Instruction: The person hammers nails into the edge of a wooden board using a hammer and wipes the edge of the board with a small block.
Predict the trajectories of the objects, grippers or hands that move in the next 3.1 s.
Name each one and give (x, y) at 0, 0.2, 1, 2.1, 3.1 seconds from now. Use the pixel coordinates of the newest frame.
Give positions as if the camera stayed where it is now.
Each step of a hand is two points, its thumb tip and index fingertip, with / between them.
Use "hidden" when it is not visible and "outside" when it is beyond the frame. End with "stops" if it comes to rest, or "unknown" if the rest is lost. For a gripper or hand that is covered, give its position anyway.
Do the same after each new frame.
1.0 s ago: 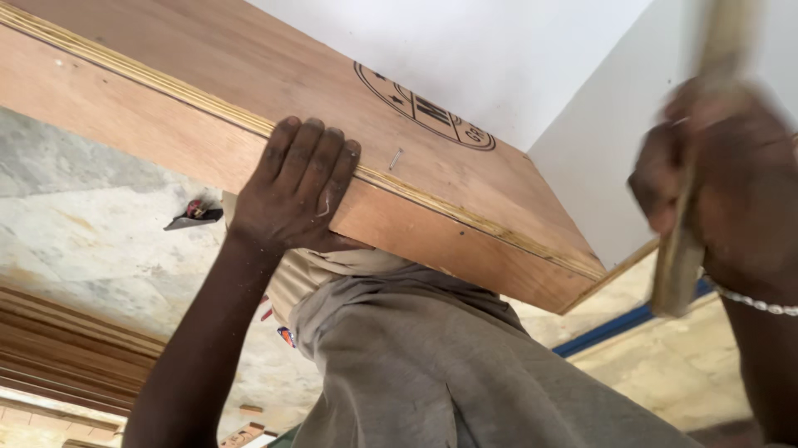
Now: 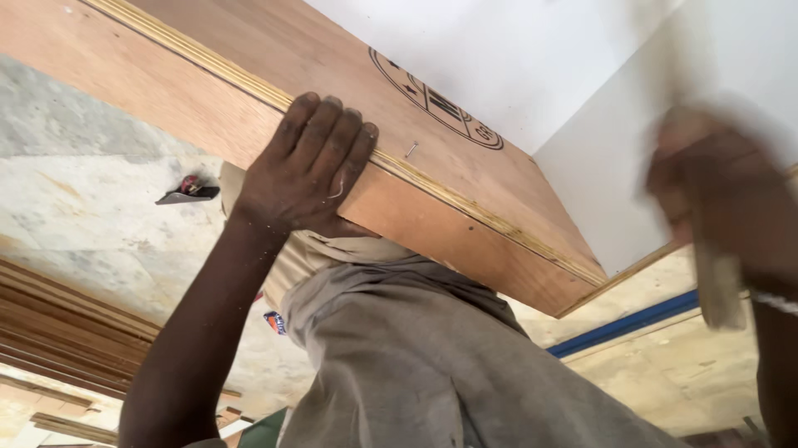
hammer with wooden handle: (680, 106) (523, 183) (548, 148) (611, 105) (536, 143)
left hand: (387, 217)/(357, 116) (389, 211)/(358, 112) (391, 207)/(359, 111) (388, 206)/(357, 111) (382, 204)/(344, 103)
right hand: (679, 168)/(665, 122) (591, 220)/(574, 194) (625, 176)/(604, 161) (630, 125)/(624, 159) (593, 169)/(589, 160)

